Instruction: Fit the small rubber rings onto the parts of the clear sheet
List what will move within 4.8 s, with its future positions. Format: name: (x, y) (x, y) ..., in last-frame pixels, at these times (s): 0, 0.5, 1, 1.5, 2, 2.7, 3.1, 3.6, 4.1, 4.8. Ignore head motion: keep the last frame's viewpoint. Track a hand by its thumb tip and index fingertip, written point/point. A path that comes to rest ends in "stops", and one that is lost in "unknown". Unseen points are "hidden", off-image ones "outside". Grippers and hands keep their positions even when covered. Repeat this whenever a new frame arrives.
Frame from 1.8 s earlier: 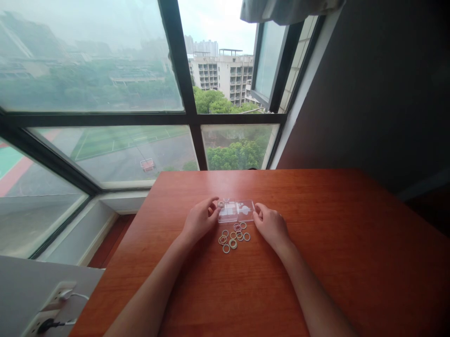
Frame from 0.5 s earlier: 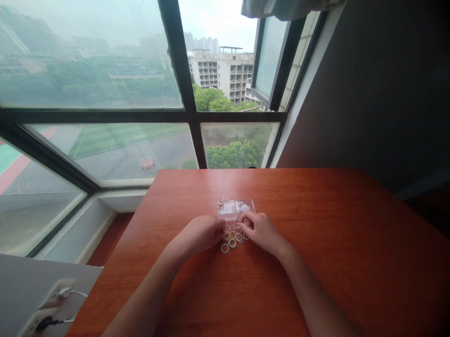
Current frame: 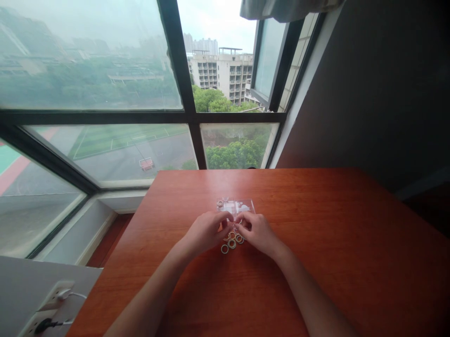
small pink rubber ring: (233, 222) (226, 205) (229, 206) hidden hidden hidden hidden hidden hidden hidden
small pink rubber ring: (233, 234) (233, 234) (231, 231) (230, 229) (236, 215) (228, 206) (230, 206) hidden hidden hidden
small pink rubber ring: hidden hidden hidden hidden (237, 229) (236, 228) (236, 228) (240, 216) (237, 216) (228, 207)
left hand: (230, 227)/(232, 229) (224, 206)/(226, 206) (223, 206)/(225, 205) (225, 209)/(228, 209) (231, 217)/(235, 218) (226, 206)/(226, 206) (227, 208)/(226, 206) (228, 211)/(228, 209) (235, 216)/(237, 217) (226, 207)/(229, 205)
right hand: (238, 225)/(236, 226) (241, 222)/(239, 223) (233, 232)/(231, 234) (232, 231)/(231, 231) (239, 216)/(240, 218) (239, 229)/(238, 229) (239, 229)/(238, 230) (242, 217)/(241, 218) (241, 216)/(240, 217) (239, 230)/(238, 232)

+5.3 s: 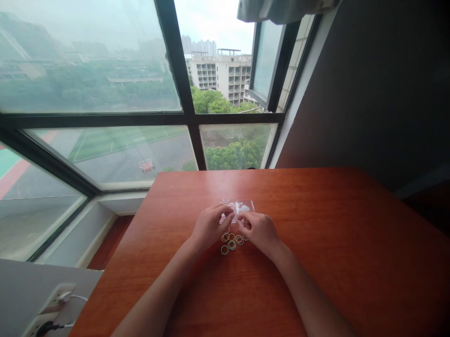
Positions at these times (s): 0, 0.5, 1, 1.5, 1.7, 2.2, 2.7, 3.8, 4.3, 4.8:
small pink rubber ring: (236, 217) (236, 218) (234, 213) (224, 207) hidden hidden hidden hidden hidden hidden
left hand: (232, 215)/(233, 217) (234, 217)/(236, 219) (232, 214)/(232, 216) (222, 207)/(223, 203) (221, 208)/(222, 202) (222, 210)/(222, 207) (219, 212)/(220, 212) stops
right hand: (241, 222)/(239, 222) (241, 221)/(238, 221) (240, 220)/(237, 221) (246, 218)/(243, 215) (246, 221)/(241, 219) (244, 223)/(237, 220) (246, 235)/(241, 237) (243, 235)/(241, 238) (243, 233)/(238, 233) (235, 238)/(234, 239)

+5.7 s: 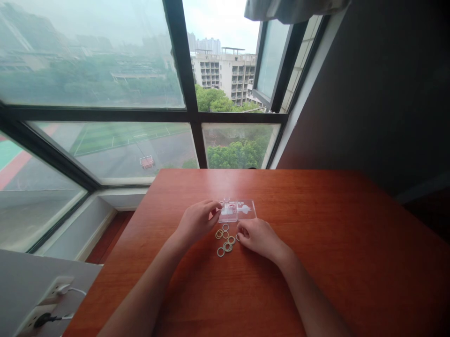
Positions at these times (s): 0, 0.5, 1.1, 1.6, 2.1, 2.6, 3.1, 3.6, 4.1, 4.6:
small pale blue rubber ring: (225, 227) (225, 227) (225, 227) (225, 227) (226, 228) (227, 228) (233, 228) (234, 220) (222, 214) hidden
small pale blue rubber ring: (238, 236) (238, 220) (219, 211) hidden hidden hidden hidden hidden hidden hidden
small pale lilac rubber ring: (241, 225) (241, 225) (240, 225) (237, 220) (235, 219) (222, 212) hidden hidden hidden hidden
small yellow rubber ring: hidden hidden hidden hidden hidden hidden hidden (231, 241) (231, 239) (236, 233)
left hand: (218, 212)/(221, 212) (235, 223)/(236, 225) (217, 212)/(219, 213) (227, 216)/(228, 219) (232, 219)/(233, 223) (218, 213)/(221, 213) (222, 216)/(225, 217) (233, 220)/(234, 223) (218, 213)/(221, 214) (218, 213)/(221, 213)
right hand: (243, 234)/(240, 236) (241, 222)/(238, 221) (244, 229)/(242, 231) (241, 223)/(238, 224) (239, 224)/(235, 225) (234, 232)/(229, 233) (238, 230)/(238, 234) (238, 223)/(235, 225) (233, 238)/(230, 238) (238, 231)/(237, 233)

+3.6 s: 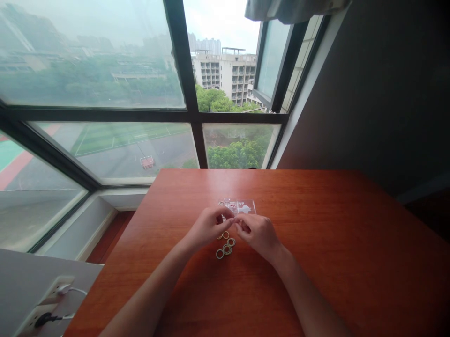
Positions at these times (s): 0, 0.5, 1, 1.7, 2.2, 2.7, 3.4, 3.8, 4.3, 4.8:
small light green rubber ring: (231, 242) (231, 242) (231, 242) (231, 242) (232, 242) (234, 230) (235, 220) (223, 214) stops
small pale blue rubber ring: (234, 220) (223, 214) hidden hidden hidden hidden hidden hidden hidden hidden
small yellow rubber ring: (231, 242) (231, 239) (236, 234) hidden hidden hidden (237, 233) stops
left hand: (234, 220)/(235, 223) (218, 214)/(221, 215) (218, 213)/(221, 214) (219, 215)/(222, 215) (219, 214)/(222, 215) (226, 218)/(228, 220) (232, 222)/(233, 225) (220, 215)/(222, 217) (217, 213)/(220, 213) (217, 213)/(220, 213)
right hand: (239, 224)/(236, 225) (234, 239)/(230, 239) (239, 232)/(238, 233) (235, 238)/(236, 242) (235, 239)/(235, 241) (236, 228)/(235, 230) (239, 223)/(235, 222) (234, 228)/(231, 226) (231, 244)/(227, 247) (232, 245)/(229, 247)

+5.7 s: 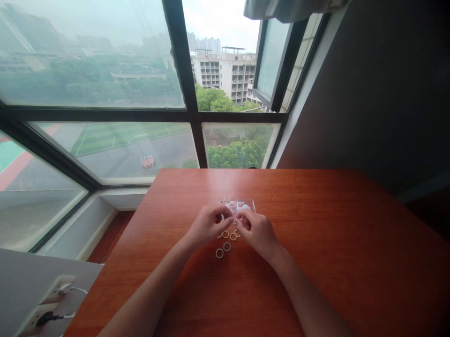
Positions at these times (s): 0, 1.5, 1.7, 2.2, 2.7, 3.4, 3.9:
small pale green rubber ring: (219, 253) (219, 253) (219, 253) (219, 253) (220, 254) (236, 218) (235, 217)
small mint green rubber ring: (227, 247) (236, 219) (236, 218) (224, 212) hidden hidden hidden
left hand: (233, 219)/(232, 223) (232, 220)/(233, 223) (234, 219)/(234, 223) (223, 211)/(223, 216) (220, 211)/(220, 214) (231, 217)/(232, 221) (234, 220)/(234, 224)
right hand: (238, 220)/(238, 221) (240, 219)/(240, 220) (240, 219)/(240, 221) (228, 239)/(223, 239) (223, 251)/(221, 252) (242, 218)/(241, 221) (240, 218)/(238, 218)

